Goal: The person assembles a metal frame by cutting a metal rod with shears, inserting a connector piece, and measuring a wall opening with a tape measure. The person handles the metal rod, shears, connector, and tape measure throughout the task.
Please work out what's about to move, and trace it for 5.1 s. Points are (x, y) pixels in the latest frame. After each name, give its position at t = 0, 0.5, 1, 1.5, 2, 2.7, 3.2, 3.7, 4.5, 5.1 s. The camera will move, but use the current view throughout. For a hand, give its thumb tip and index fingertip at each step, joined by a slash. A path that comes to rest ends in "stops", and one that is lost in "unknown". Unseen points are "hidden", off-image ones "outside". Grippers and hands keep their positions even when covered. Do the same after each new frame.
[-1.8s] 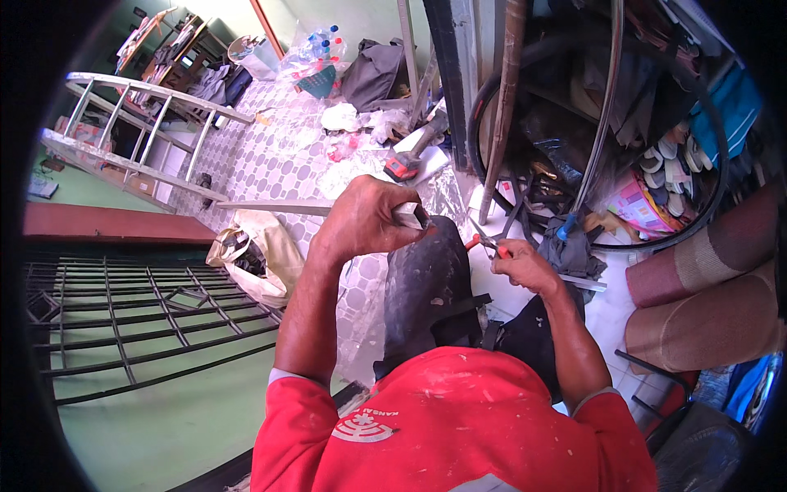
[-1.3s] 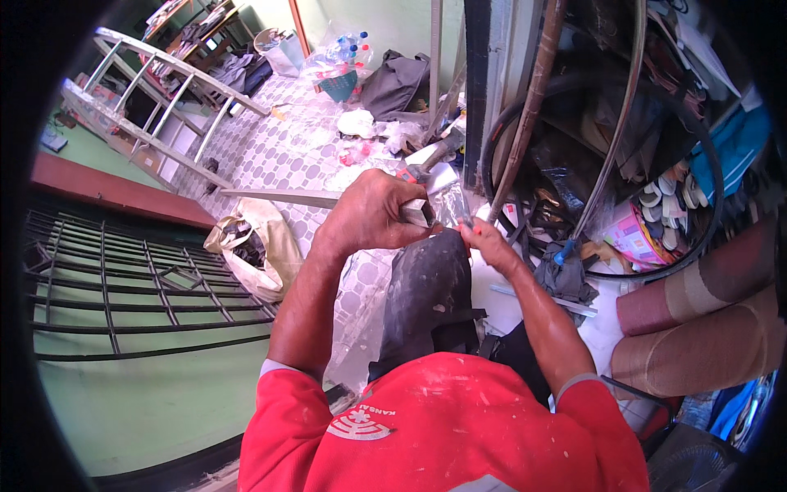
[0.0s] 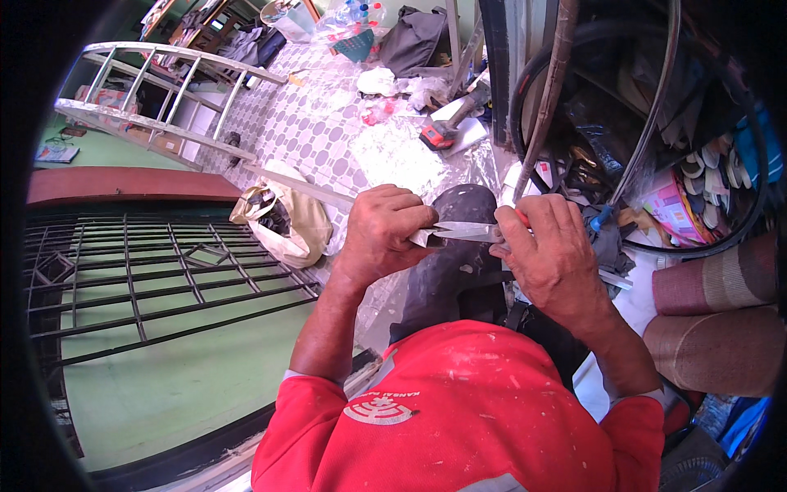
long square metal rod: (326, 196) (325, 197) (327, 199) (321, 192) (355, 181) (348, 173) (347, 183) (347, 181) (359, 179) (355, 192)
red-handled metal shears: (486, 232) (480, 239) (480, 245) (516, 211) hidden hidden hidden hidden hidden hidden
short metal connector piece: (612, 278) (612, 278) (612, 278) (612, 278) (612, 278) (585, 201) (514, 238) (489, 267) (522, 284) (559, 281)
left hand: (431, 237)/(426, 225) (430, 243)/(425, 226) (444, 239)/(424, 234) (435, 229)/(414, 220) (454, 216)/(445, 199) (463, 205)/(465, 181) (462, 215)/(457, 187) (470, 226)/(474, 186) (489, 222)/(485, 197) (467, 232)/(471, 213)
right hand: (497, 252)/(503, 215) (492, 257)/(498, 223) (491, 267)/(494, 242) (516, 234)/(522, 215) (506, 272)/(513, 259) (571, 208)/(581, 190) (535, 241)/(542, 207) (539, 238)/(534, 215) (537, 230)/(547, 219) (515, 250)/(513, 228)

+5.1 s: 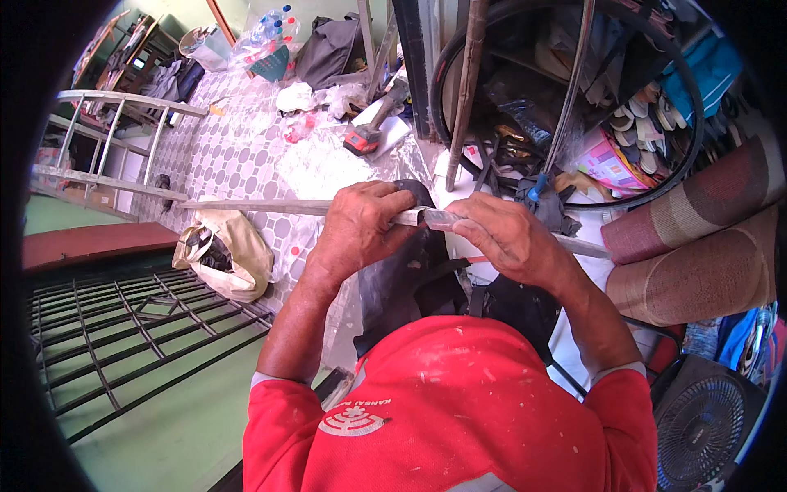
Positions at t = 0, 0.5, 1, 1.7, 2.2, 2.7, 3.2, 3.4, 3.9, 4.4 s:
long square metal rod: (289, 207) (293, 206) (293, 210) (285, 206) (288, 207) (303, 216) stops
short metal connector piece: (516, 234) (497, 230) (489, 223) (470, 253) (500, 254) (489, 261) (462, 252) (449, 249) (457, 247) (456, 246)
left hand: (408, 225)/(408, 205) (416, 228)/(407, 210) (424, 233)/(411, 217) (416, 230)/(414, 205) (425, 233)/(408, 212) (430, 246)/(418, 233) stops
right hand: (460, 232)/(453, 211) (461, 235)/(461, 213) (465, 227)/(466, 215) (451, 211)/(457, 206) (443, 230)/(456, 223) (444, 236)/(450, 245) (447, 236)/(442, 241) (445, 237)/(434, 233) stops

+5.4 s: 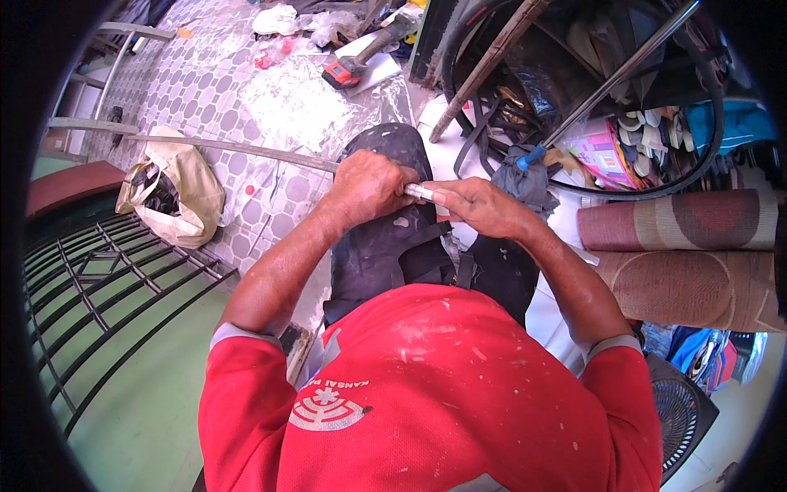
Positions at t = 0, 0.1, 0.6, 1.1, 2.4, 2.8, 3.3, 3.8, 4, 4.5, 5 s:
short metal connector piece: (516, 223) (516, 222) (515, 221) (520, 217) (432, 194) (513, 239) (544, 220) (549, 193) (543, 205) (527, 197) (519, 199)
left hand: (408, 200)/(401, 187) (408, 199)/(402, 187) (408, 198)/(404, 184) (408, 200)/(404, 187) (408, 192)/(402, 180) (410, 194)/(403, 183) (410, 193)/(415, 173) (410, 185)/(412, 167) (412, 187)/(412, 166) (414, 189)/(405, 171) (413, 187)/(405, 167)
right hand: (434, 194)/(419, 191) (434, 193)/(419, 190) (433, 191)/(418, 190) (434, 194)/(422, 191) (431, 198)/(429, 188) (433, 193)/(440, 207) (438, 190)/(453, 201) (440, 185)/(457, 170) (442, 189)/(456, 175) (434, 193)/(437, 172) (434, 184)/(438, 168)

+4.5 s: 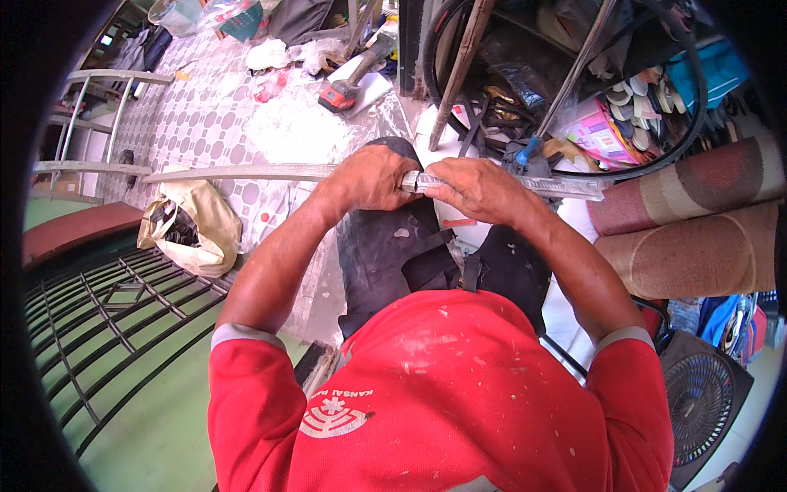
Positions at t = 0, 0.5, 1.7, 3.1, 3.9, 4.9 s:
right hand: (431, 195)/(433, 176) (431, 187)/(433, 172) (430, 190)/(444, 177) (436, 190)/(460, 180) (508, 198)/(513, 193) (488, 197)/(493, 188)

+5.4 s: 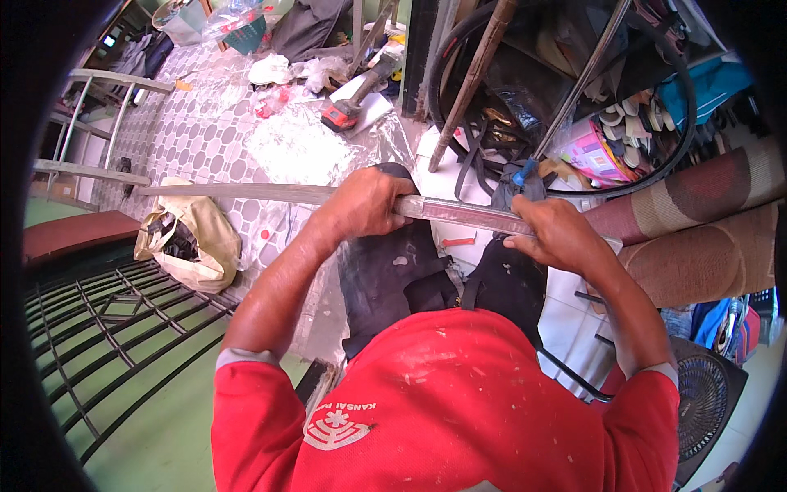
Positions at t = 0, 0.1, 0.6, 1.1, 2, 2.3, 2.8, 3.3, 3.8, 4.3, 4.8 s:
long square metal rod: (277, 192) (271, 199) (271, 207) (281, 206) (261, 194) (246, 203) (244, 197) (290, 166) (317, 191) (263, 191) (308, 200)
short metal connector piece: (510, 223) (508, 228) (484, 245) (484, 250) (479, 236) (483, 235) (488, 225) (478, 166) (468, 207) (458, 211) (492, 216)
left hand: (398, 219)/(401, 204) (395, 221)/(393, 210) (387, 240)/(384, 237) (390, 243)/(389, 237) (393, 242)/(388, 232) (403, 233)/(400, 225) (408, 221)/(404, 215) (435, 220)/(439, 188) (425, 301)/(417, 280) (455, 305)/(440, 289) (468, 317)/(462, 312)
right hand: (512, 244)/(523, 220) (514, 245)/(523, 222) (475, 265)/(496, 267) (470, 266)/(494, 268) (468, 255)/(484, 255) (476, 252)/(496, 253) (481, 246)/(498, 246) (478, 182)/(482, 168) (458, 213)/(456, 209) (451, 215)/(453, 208) (476, 321)/(487, 317)

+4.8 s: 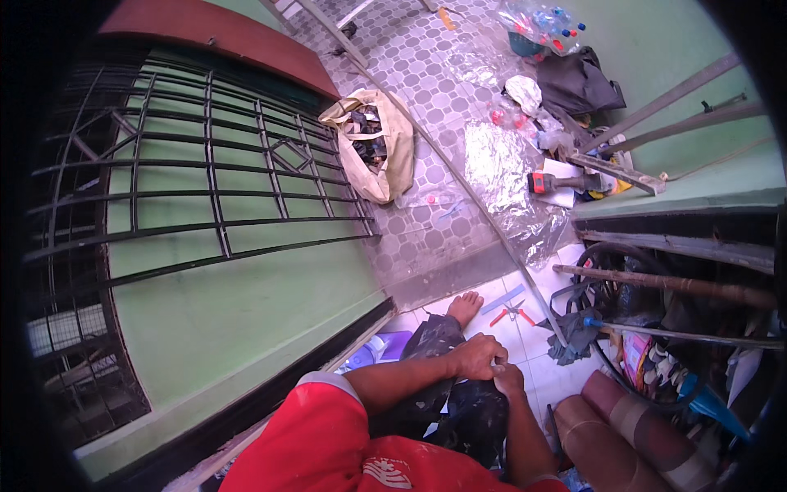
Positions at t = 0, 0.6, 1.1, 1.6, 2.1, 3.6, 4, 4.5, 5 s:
left hand: (499, 370)/(498, 365) (454, 378)/(451, 374) (424, 333)/(418, 326) (517, 319)/(502, 311) (522, 473)/(521, 457) (424, 478)/(434, 470) (410, 461)/(424, 456) (370, 384)/(380, 378) (334, 352)/(345, 346)
right hand: (492, 367)/(498, 370) (471, 351)/(470, 354) (442, 423)/(444, 422) (419, 457)/(426, 452) (372, 416)/(374, 411) (475, 329)/(486, 325) (515, 291)/(517, 290) (402, 215)/(411, 214) (490, 182)/(491, 180)

